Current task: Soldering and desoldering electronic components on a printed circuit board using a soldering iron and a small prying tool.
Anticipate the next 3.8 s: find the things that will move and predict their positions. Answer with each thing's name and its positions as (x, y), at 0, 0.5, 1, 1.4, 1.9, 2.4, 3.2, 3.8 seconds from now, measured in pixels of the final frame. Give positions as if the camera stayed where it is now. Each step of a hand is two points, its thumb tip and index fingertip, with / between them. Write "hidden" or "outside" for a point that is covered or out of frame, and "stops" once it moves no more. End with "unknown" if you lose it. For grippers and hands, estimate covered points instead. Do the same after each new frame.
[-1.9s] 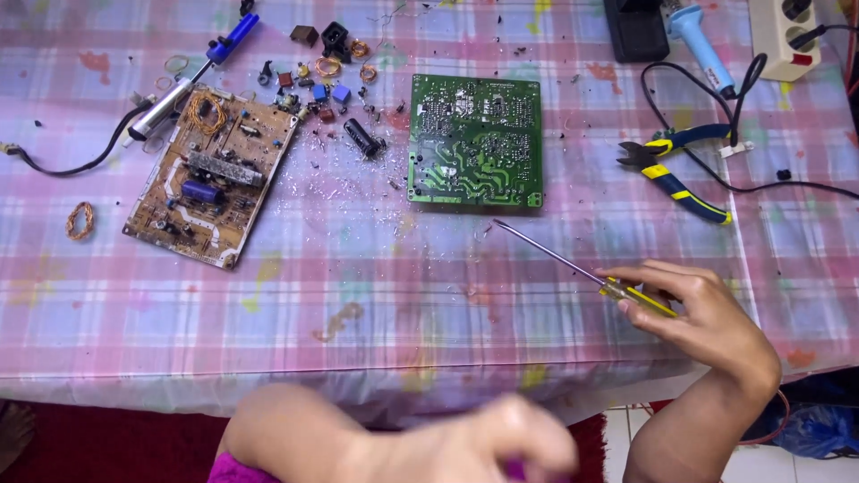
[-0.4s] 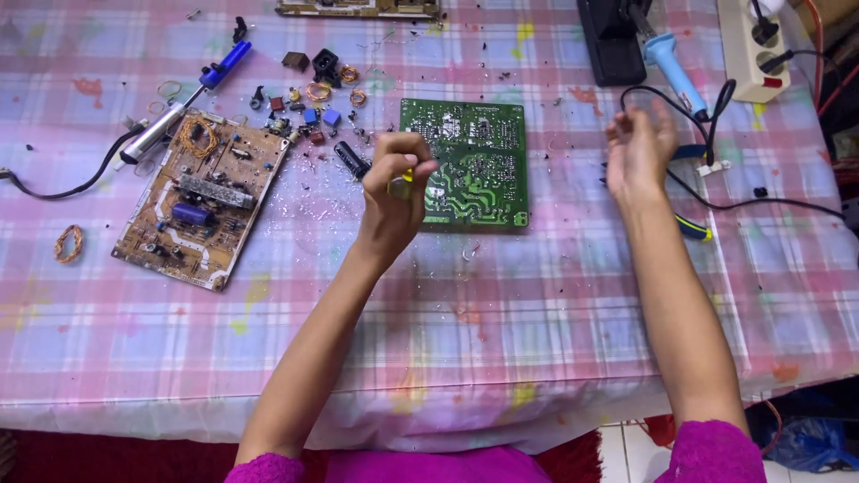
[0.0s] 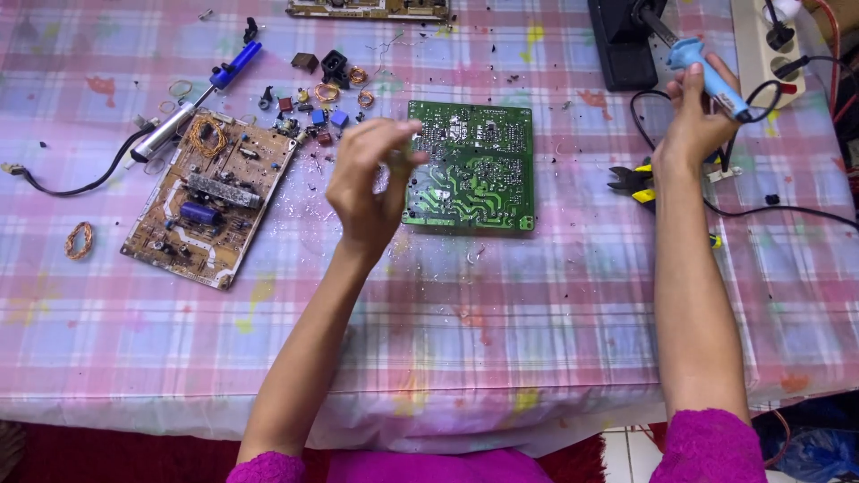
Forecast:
yellow-handled screwdriver: (410, 158) (407, 133) (414, 135) stops
light blue soldering iron: (689, 58) (636, 111) (611, 118) stops
left hand: (422, 145)/(407, 132) (392, 135)/(369, 123) (401, 143)/(379, 135) (403, 145)/(380, 136) (404, 149)/(383, 139) stops
right hand: (695, 67)/(710, 57) (662, 101)/(657, 109) (634, 105)/(630, 114) stops

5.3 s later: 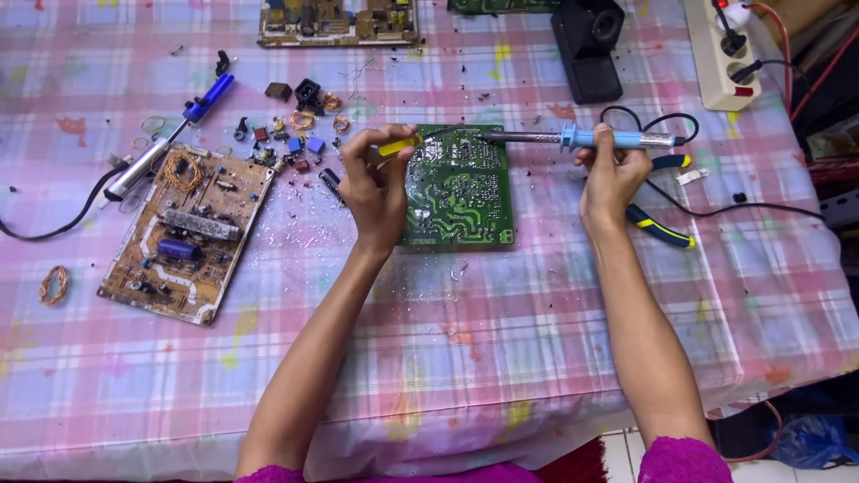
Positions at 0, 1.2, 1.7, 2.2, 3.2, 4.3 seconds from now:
yellow-handled screwdriver: (416, 140) (421, 148) (423, 147) (424, 149) (425, 151) (435, 160)
left hand: (406, 145)/(388, 133) (410, 155)/(392, 145) (414, 155)/(396, 146) (415, 158)/(400, 149) (418, 160)/(402, 150) (433, 166)/(418, 160)
right hand: (599, 128)/(597, 136) (600, 124)/(598, 131) (591, 104)/(589, 117) (600, 118)/(598, 125) stops

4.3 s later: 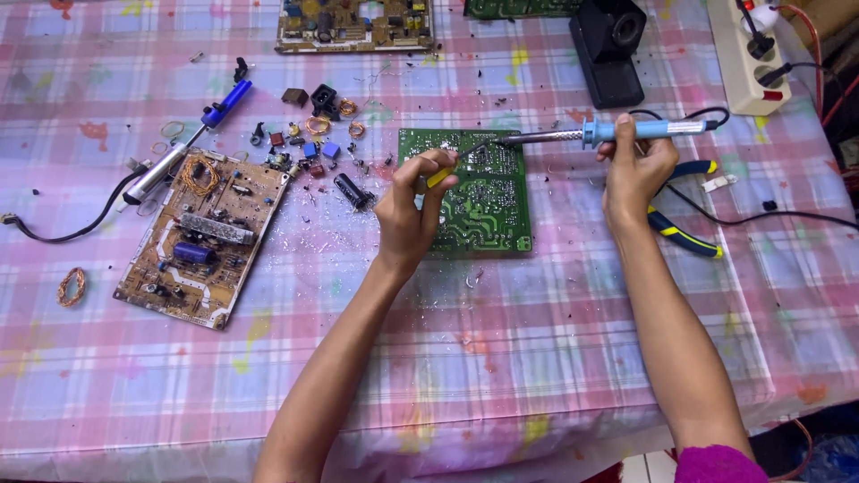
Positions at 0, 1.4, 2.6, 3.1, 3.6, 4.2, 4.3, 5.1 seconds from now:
light blue soldering iron: (604, 131) (600, 132) (569, 72) (543, 67) (559, 59) (555, 56) (552, 59) (540, 50)
right hand: (623, 116)/(616, 132) (622, 114)/(619, 125) (560, 72)/(565, 68) (534, 75)/(535, 60) (552, 64)/(561, 50) (550, 64)/(553, 47) (549, 68)/(550, 49) (532, 57)/(537, 40)

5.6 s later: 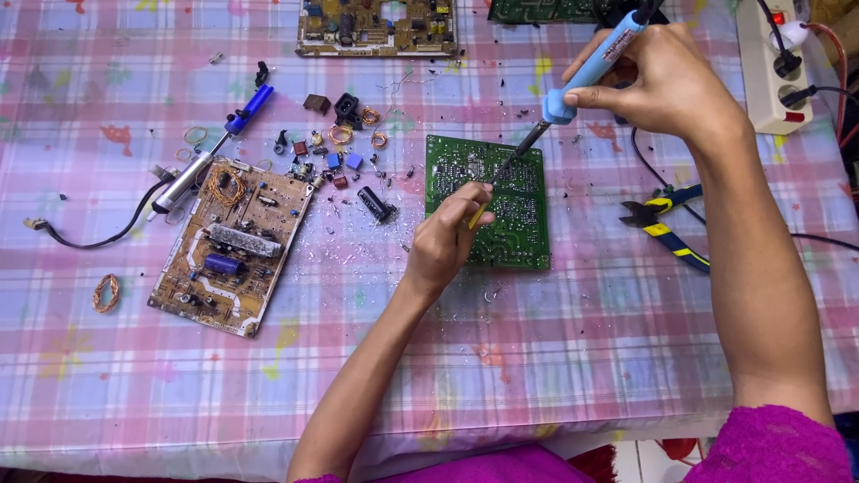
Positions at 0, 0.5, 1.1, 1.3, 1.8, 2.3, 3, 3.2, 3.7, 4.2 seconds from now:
yellow-handled screwdriver: (487, 199) (484, 197) (463, 214) stops
light blue soldering iron: (573, 91) (596, 100) (593, 98) (591, 98) (581, 93) (576, 91) (579, 99) (577, 96) (630, 143) (636, 172)
left hand: (487, 213)/(475, 203) (483, 212)/(471, 202) (463, 223)/(446, 197) (467, 221)/(451, 195) (473, 222)/(452, 198) (470, 214)/(447, 193) (470, 216)/(448, 192) (470, 216)/(449, 194) (472, 214)/(452, 196) (469, 216)/(446, 188)
right hand: (566, 100)/(568, 79) (591, 103)/(598, 86) (586, 100)/(594, 89) (585, 106)/(587, 89) (578, 102)/(581, 79) (567, 96)/(581, 74) (570, 108)/(574, 88) (567, 99)/(578, 81) (637, 131)/(641, 130) (648, 161)/(651, 163)

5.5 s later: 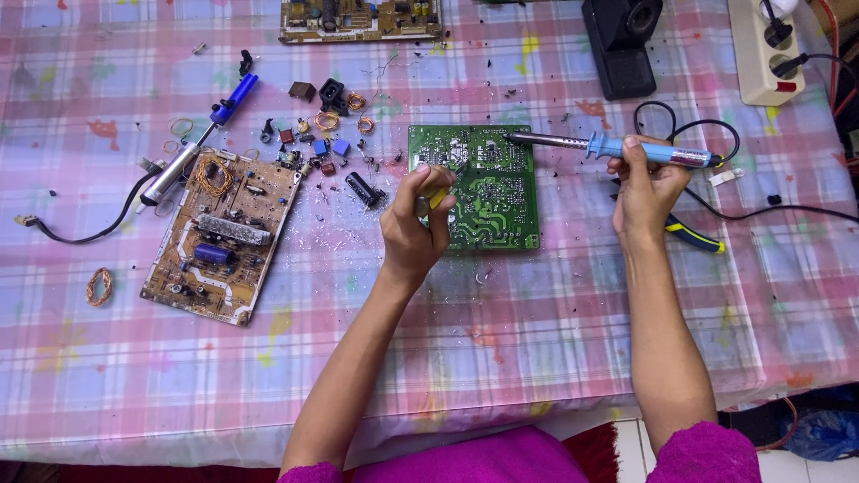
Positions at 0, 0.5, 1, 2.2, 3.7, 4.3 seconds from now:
right hand: (626, 136)/(629, 138) (625, 138)/(629, 139) (615, 144)/(624, 145) (615, 160)/(619, 158) (624, 150)/(627, 148) (626, 138)/(627, 142)

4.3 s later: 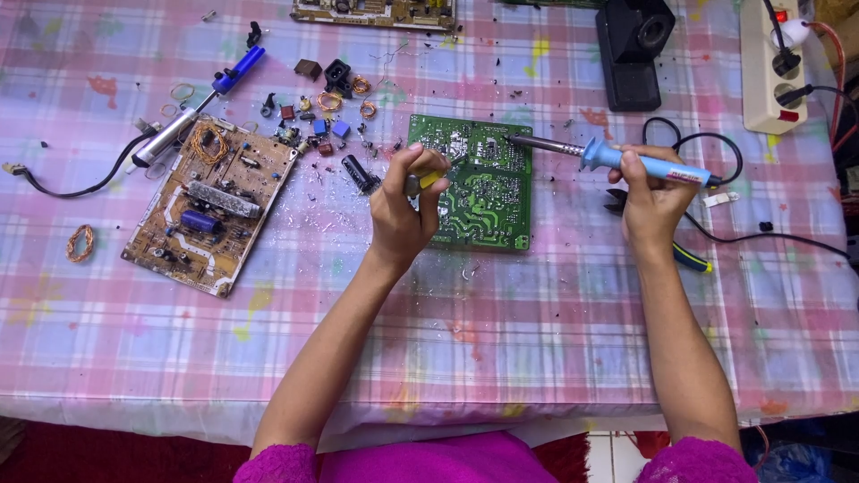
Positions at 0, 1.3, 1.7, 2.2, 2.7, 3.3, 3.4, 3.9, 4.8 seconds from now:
yellow-handled screwdriver: (438, 176) (445, 191) (442, 191) (446, 194) (444, 193) (446, 190) (446, 188) (437, 178) (432, 176)
light blue soldering iron: (611, 158) (600, 160) (582, 171) (574, 186) (577, 180) (585, 135) (576, 118) (554, 74) (541, 199)
left hand: (446, 177)/(422, 146) (468, 193)/(448, 174) (465, 191)/(446, 172) (465, 194)/(446, 174) (464, 194)/(445, 173) (458, 190)/(440, 171) (457, 191)/(440, 170) (447, 182)/(426, 161) (448, 179)/(426, 155)
right hand: (623, 146)/(625, 151) (618, 146)/(615, 156) (589, 169)/(593, 171) (577, 188)/(580, 189) (587, 181)/(591, 180) (592, 120)/(596, 124) (580, 100)/(587, 108) (555, 53)/(559, 58) (539, 213)/(543, 209)

